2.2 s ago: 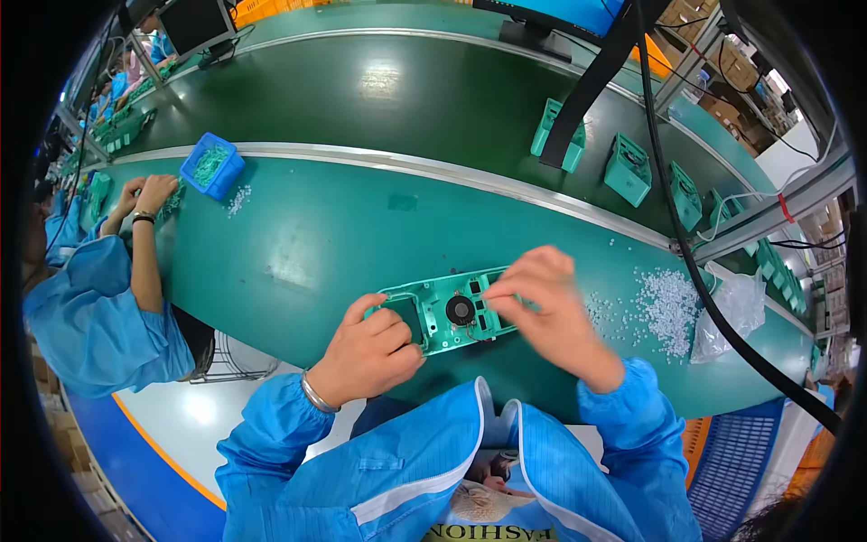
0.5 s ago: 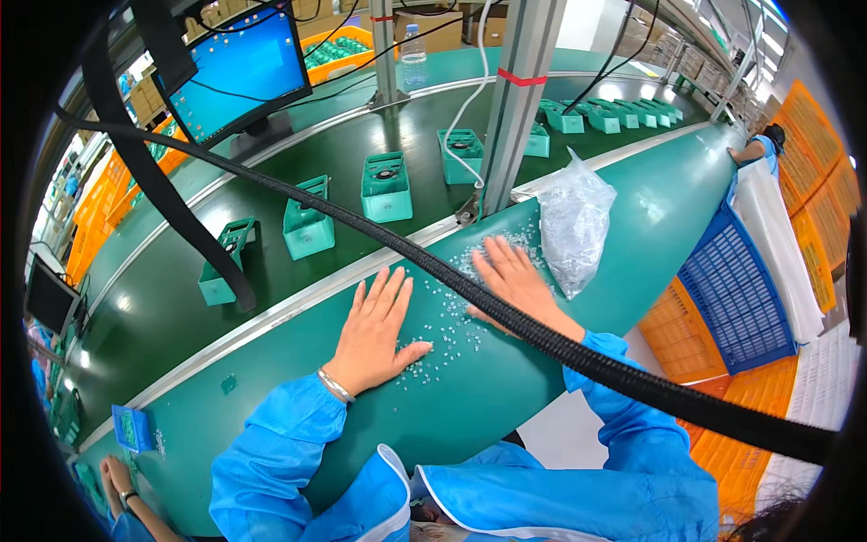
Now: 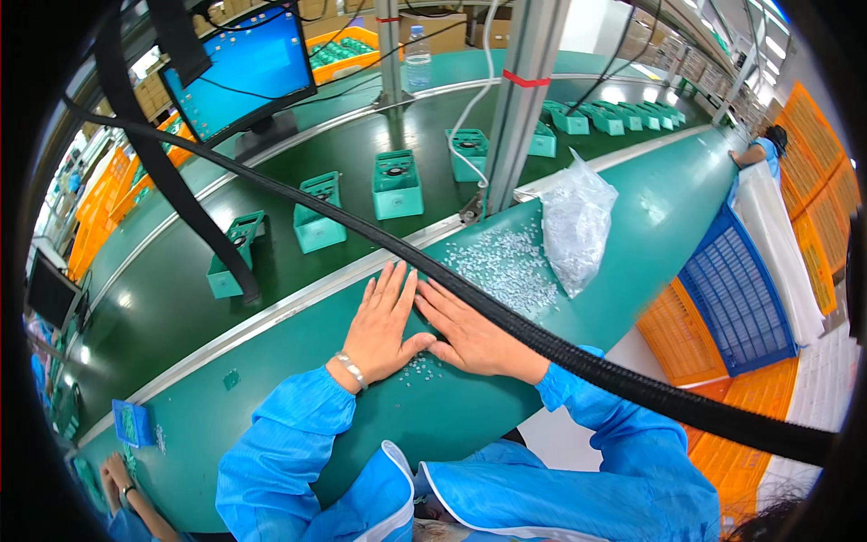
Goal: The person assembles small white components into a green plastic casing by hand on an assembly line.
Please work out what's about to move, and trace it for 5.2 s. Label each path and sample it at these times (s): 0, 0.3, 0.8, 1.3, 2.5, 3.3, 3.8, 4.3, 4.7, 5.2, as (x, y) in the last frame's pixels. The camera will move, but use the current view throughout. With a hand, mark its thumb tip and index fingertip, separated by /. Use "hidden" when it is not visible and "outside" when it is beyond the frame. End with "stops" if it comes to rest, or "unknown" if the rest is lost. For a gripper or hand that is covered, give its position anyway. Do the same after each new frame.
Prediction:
green plastic casing with black speaker: (318, 213) (318, 213) (318, 188) (298, 193) stops
pile of small white components: (499, 274) (497, 276) (469, 301) (474, 300) (498, 278) (447, 302) stops
left hand: (432, 336)/(410, 273) (377, 280)/(365, 246) (322, 228)/(315, 201) (362, 212)/(356, 204) (427, 327)/(397, 267) (387, 263)/(389, 246) (424, 196)/(418, 192) (415, 203)/(404, 206) (358, 348)/(351, 345) (356, 337)/(351, 334)
right hand: (427, 350)/(420, 299) (437, 347)/(420, 301) (474, 295)/(464, 260) (489, 284)/(483, 251) (425, 332)/(415, 284) (451, 266)/(439, 243) (467, 191)/(449, 179) (442, 181)/(443, 180) (399, 322)/(398, 317) (384, 313)/(381, 310)

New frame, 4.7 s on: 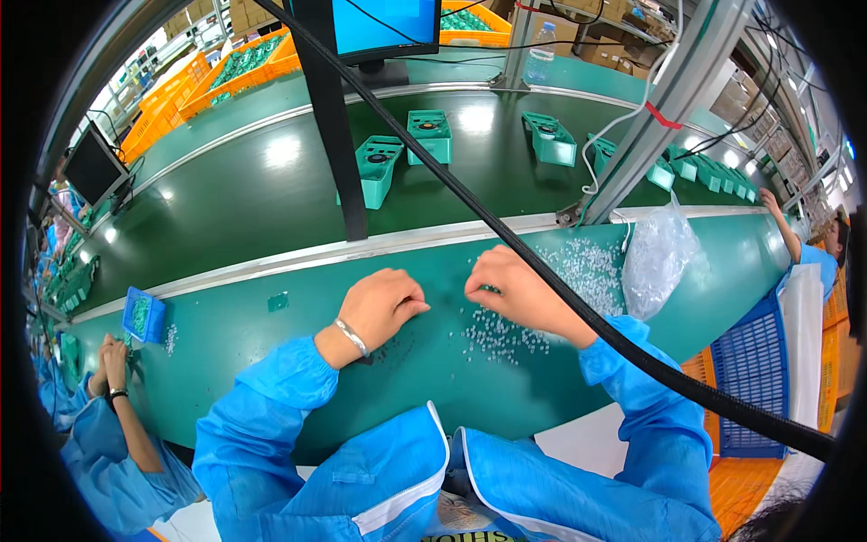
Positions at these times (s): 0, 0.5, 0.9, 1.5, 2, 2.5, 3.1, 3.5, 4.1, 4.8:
left hand: (423, 310)/(417, 305) (422, 298)/(417, 293) (413, 294)/(411, 290) (419, 302)/(414, 297) (420, 301)/(414, 297) (418, 298)/(411, 295) (409, 306)/(405, 302) (402, 302)/(403, 297) (405, 304)/(404, 299) (423, 321)/(427, 304)
right hand: (473, 297)/(474, 291) (458, 284)/(456, 279) (470, 300)/(470, 295) (472, 297)/(470, 291) (462, 298)/(465, 294) (504, 316)/(505, 310) (457, 340)/(455, 331) (453, 328)/(455, 321) (477, 334)/(480, 326) (484, 310)/(489, 305)

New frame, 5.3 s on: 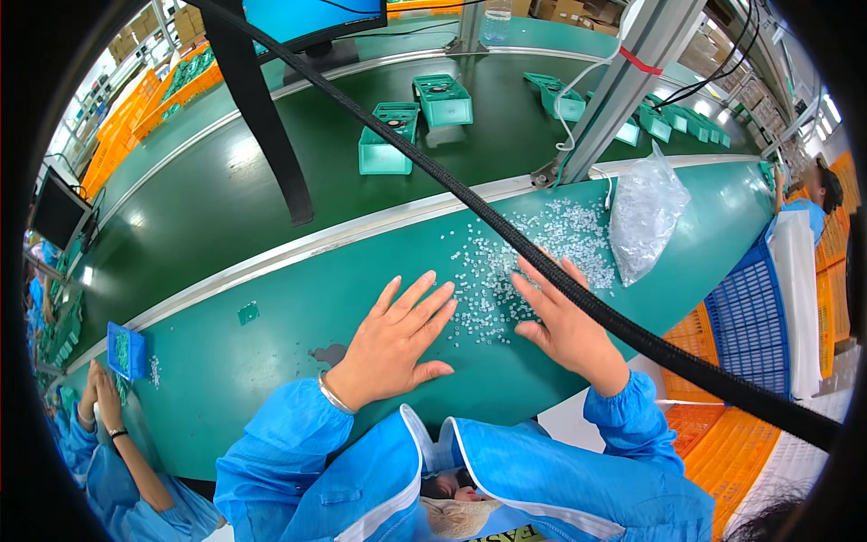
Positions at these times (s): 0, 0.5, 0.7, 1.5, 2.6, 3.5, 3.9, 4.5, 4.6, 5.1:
left hand: (446, 371)/(452, 306) (462, 357)/(450, 287) (461, 354)/(447, 285) (459, 350)/(446, 287) (446, 349)/(452, 289) (449, 333)/(454, 290) stops
right hand: (518, 330)/(515, 282) (477, 353)/(471, 305) (476, 357)/(467, 309) (480, 353)/(473, 309) (479, 342)/(476, 307) (483, 335)/(482, 300) (489, 338)/(487, 306) (484, 336)/(483, 303) (478, 340)/(477, 308) (477, 332)/(468, 301)

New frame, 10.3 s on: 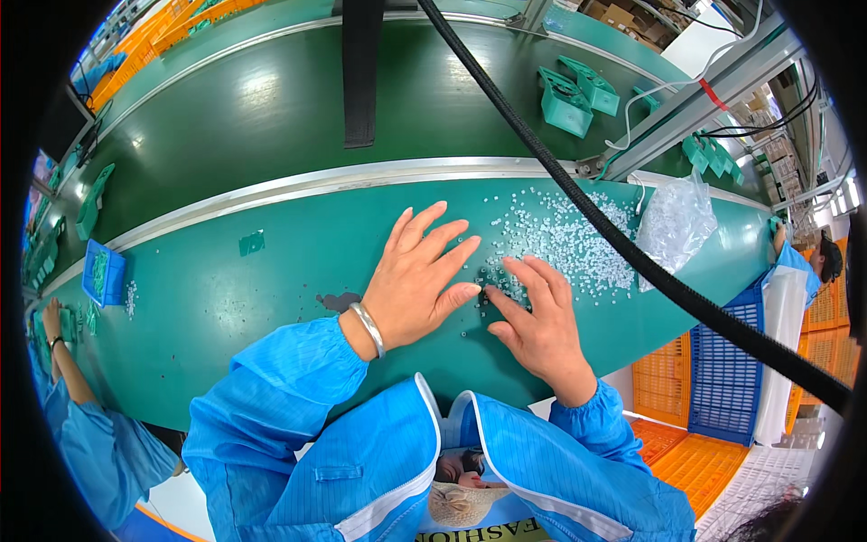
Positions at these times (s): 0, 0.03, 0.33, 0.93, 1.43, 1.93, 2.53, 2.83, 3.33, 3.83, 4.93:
right hand: (485, 328)/(492, 294) (486, 328)/(493, 293) (487, 334)/(494, 300) (488, 348)/(494, 314) (504, 337)/(510, 308) (502, 335)/(504, 304) (502, 341)/(503, 309) (505, 341)/(506, 310) (494, 338)/(499, 308) (503, 332)/(509, 304) (503, 338)/(505, 303)

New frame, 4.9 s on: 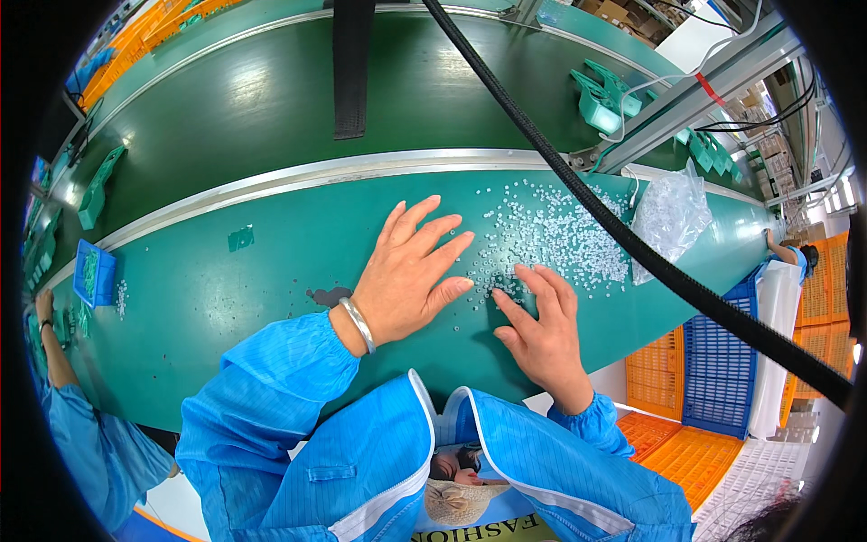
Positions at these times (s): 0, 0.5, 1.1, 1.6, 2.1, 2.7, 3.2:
right hand: (497, 332)/(498, 297) (502, 325)/(502, 294) (498, 328)/(499, 294) (496, 326)/(495, 297) (499, 318)/(502, 291) (485, 319)/(487, 289) (505, 313)/(507, 284)

